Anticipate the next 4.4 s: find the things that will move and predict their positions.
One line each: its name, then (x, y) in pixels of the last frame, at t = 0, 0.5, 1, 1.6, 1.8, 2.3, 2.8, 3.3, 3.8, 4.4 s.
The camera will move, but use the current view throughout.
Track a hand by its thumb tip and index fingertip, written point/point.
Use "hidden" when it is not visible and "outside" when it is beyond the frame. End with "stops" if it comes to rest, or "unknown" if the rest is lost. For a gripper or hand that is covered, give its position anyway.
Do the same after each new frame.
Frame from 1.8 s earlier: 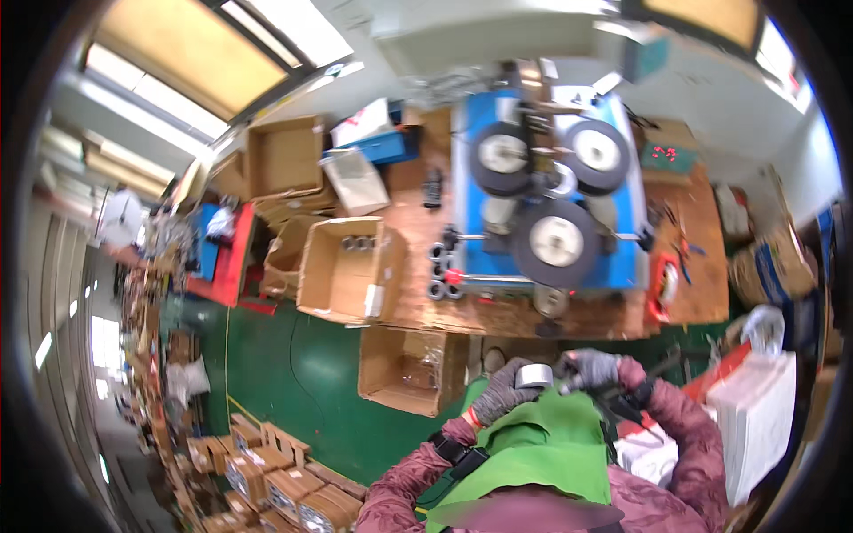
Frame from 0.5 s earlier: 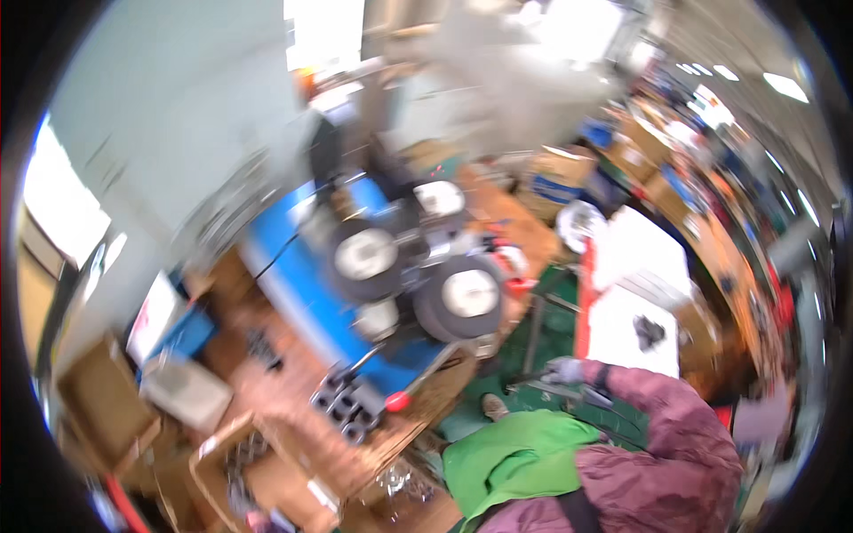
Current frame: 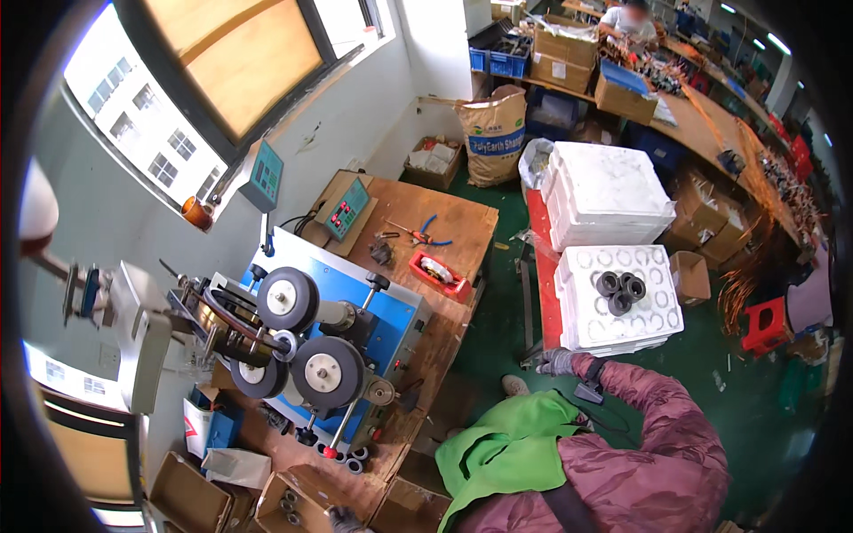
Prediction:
dark ring core: (634, 286) (634, 286) (634, 287) (652, 300) (639, 290) (646, 297) (653, 303) stops
bunch of three dark ring cores: (616, 290) (616, 290) (616, 290) (616, 290) (616, 290) (617, 292) (475, 328) (456, 310) (455, 310) (439, 297)
left hand: (330, 503)/(331, 498) (412, 477)/(403, 473) (432, 485)/(422, 482) (450, 490)/(443, 492) (445, 487)/(438, 488) (461, 484)/(460, 481) (441, 496)/(440, 495) (466, 526)/(469, 523) (457, 504)/(459, 503) (462, 495)/(463, 495)
right hand: (537, 372)/(541, 368) (544, 353)/(543, 354) (627, 301)/(633, 283) (647, 307)/(650, 291) (632, 304)/(634, 287) (623, 306)/(617, 289) (481, 339)/(476, 327) (456, 309)/(468, 311) (466, 331)/(465, 312) (447, 316)/(446, 310)

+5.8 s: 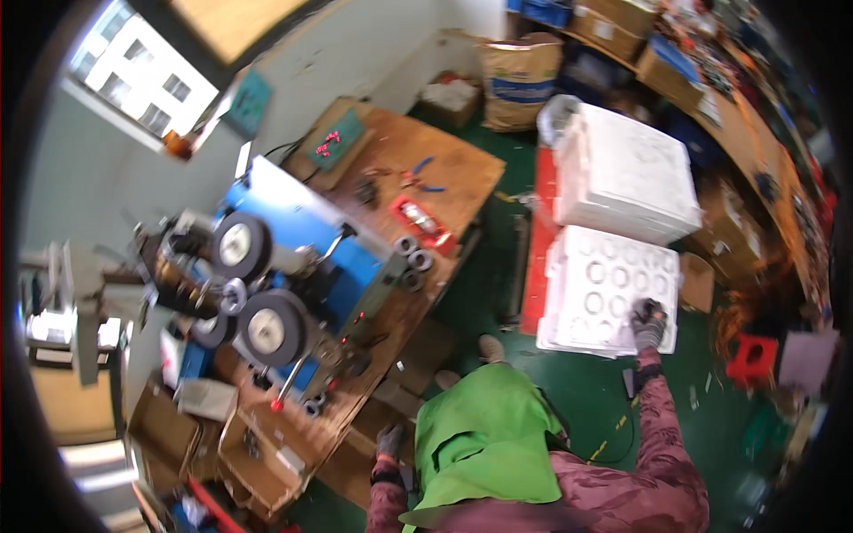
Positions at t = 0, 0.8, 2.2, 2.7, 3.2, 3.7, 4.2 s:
dark ring core: (646, 310) (406, 301) stops
empty white foam tray: (613, 290) (613, 290) (617, 287) (625, 286) (654, 205) (629, 148) (627, 161)
left hand: (402, 427)/(404, 427) (387, 483)/(391, 483) (563, 313)/(550, 302) (570, 321)/(559, 308) (598, 264)/(578, 234) (574, 164)/(566, 154) (572, 182)/(566, 171)
right hand: (651, 307)/(652, 303) (406, 299)/(413, 298) (667, 320)/(667, 317) (677, 320)/(678, 317) (721, 254)/(722, 242) (683, 183)/(681, 178) (685, 203)/(685, 193)

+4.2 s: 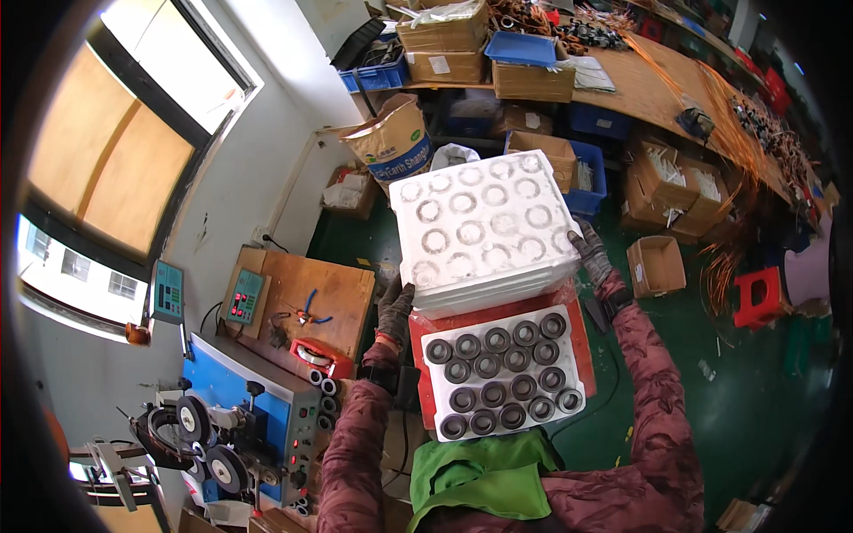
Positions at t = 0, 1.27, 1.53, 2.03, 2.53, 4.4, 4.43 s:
left hand: (410, 287)/(407, 273) (414, 286)/(405, 274) (415, 297)/(401, 278) (458, 342)/(451, 328) (448, 359)/(436, 342) (325, 490)/(329, 482) (322, 487)/(326, 479)
right hand: (570, 235)/(571, 219) (572, 236)/(572, 221) (575, 232)/(572, 219) (539, 331)/(540, 314) (562, 341)/(565, 324) (374, 441)/(373, 434) (371, 439)/(370, 433)

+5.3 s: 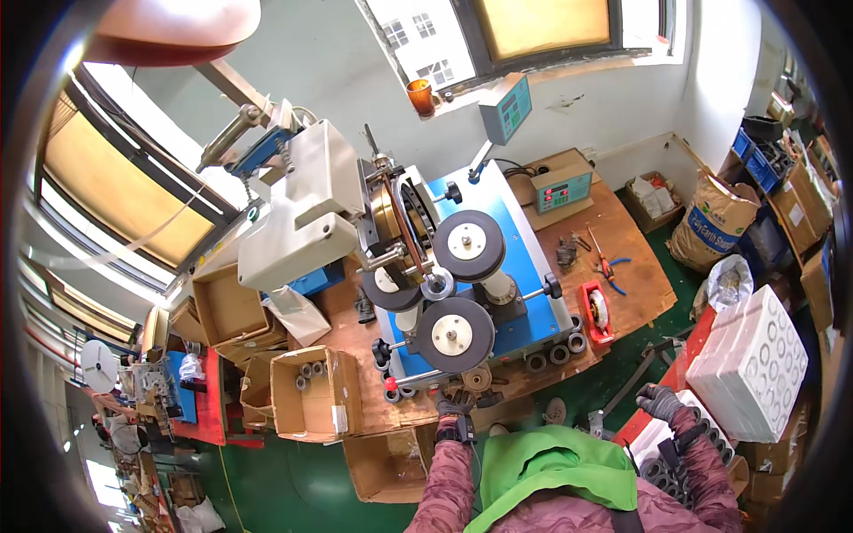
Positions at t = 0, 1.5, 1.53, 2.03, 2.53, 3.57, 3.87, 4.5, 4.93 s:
tape-wrapped ring core: (437, 282) (437, 282) (437, 282) (437, 282) (436, 283) (484, 331) (545, 438) (373, 413) hidden
swinging roller wheel with red-knob lever: (453, 334) (453, 334) (456, 332) (445, 335) (416, 387) stops
left hand: (437, 389)/(450, 387) (422, 376)/(412, 370) (421, 376)/(411, 372) (430, 399)/(426, 396) (458, 330)/(466, 317) (490, 330)/(490, 320) (543, 437)/(545, 427) (375, 406)/(375, 410) (371, 417)/(372, 419)
right hand: (637, 402)/(639, 399) (464, 289)/(464, 286) (462, 288)/(465, 288) (456, 284)/(459, 295) (458, 280)/(458, 296) (460, 297)/(460, 298) (563, 385)/(570, 381) (568, 435)/(566, 442) (646, 484)/(671, 470)

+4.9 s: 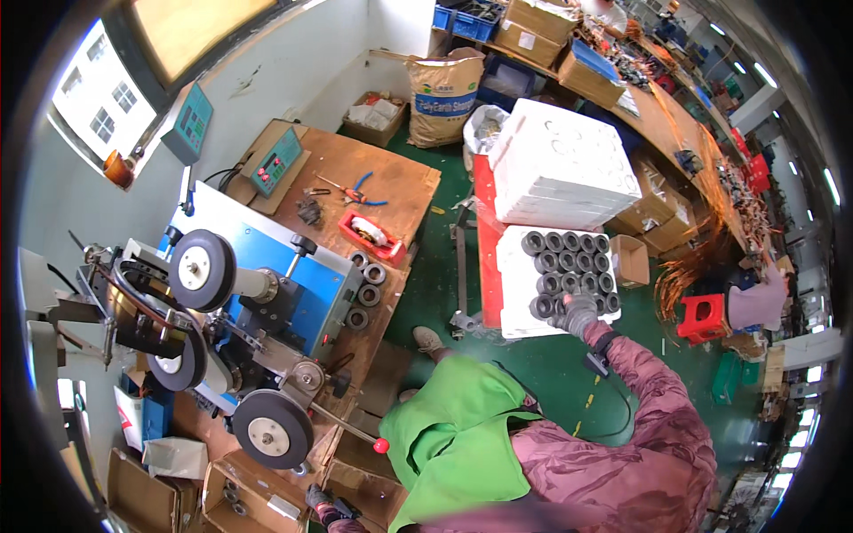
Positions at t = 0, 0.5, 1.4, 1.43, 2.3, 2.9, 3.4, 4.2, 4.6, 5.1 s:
dark ring core: (565, 305) (523, 301) (227, 323) (227, 320) (226, 323) (225, 315) (219, 318) stops
swinging roller wheel with red-knob lever: (271, 432) (271, 432) (271, 432) (271, 432) (271, 432) (274, 398) (265, 350) (259, 364) (251, 356) (251, 356)
left hand: (308, 483)/(311, 484) (337, 483)/(334, 483) (267, 496)/(266, 486) (257, 488)/(254, 476) (220, 347)/(226, 331) (338, 445)/(355, 440) (262, 423)/(276, 427) (269, 428)/(285, 430) (268, 427)/(282, 432) (274, 423)/(272, 421)
right hand: (552, 322)/(562, 295) (522, 311)/(520, 291) (229, 335)/(202, 312) (230, 332)/(202, 310) (227, 327)/(200, 321) (234, 308)/(204, 314) (225, 319)/(201, 312) (345, 369)/(345, 377) (353, 372)/(353, 369) (350, 325)/(351, 328)

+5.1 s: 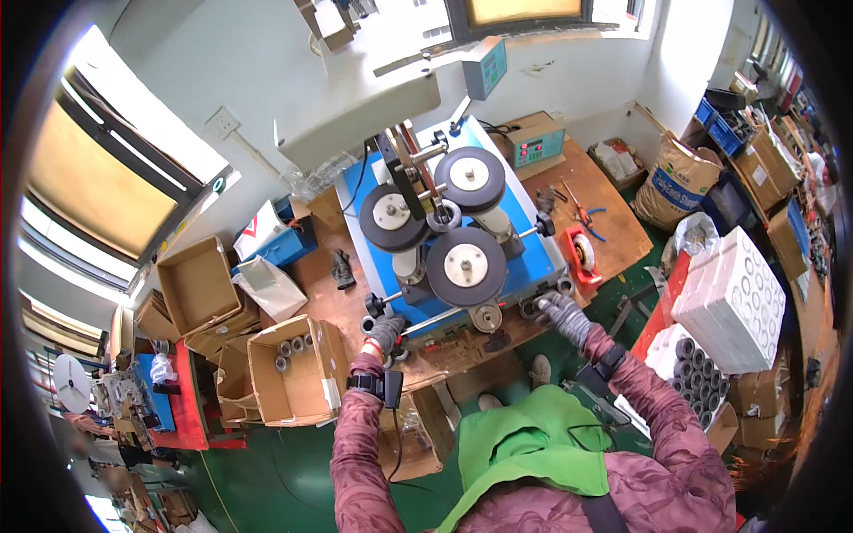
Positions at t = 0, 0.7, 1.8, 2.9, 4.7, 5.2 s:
left hand: (407, 326)/(405, 324) (389, 319)/(389, 317) (376, 388)/(376, 383) (472, 288)/(471, 279) (445, 233)/(439, 228) (553, 313)/(555, 311)
right hand: (543, 305)/(539, 308) (565, 301)/(562, 304) (474, 79)/(452, 86) (481, 297)/(478, 295) (442, 209)/(440, 210) (459, 198)/(452, 186)

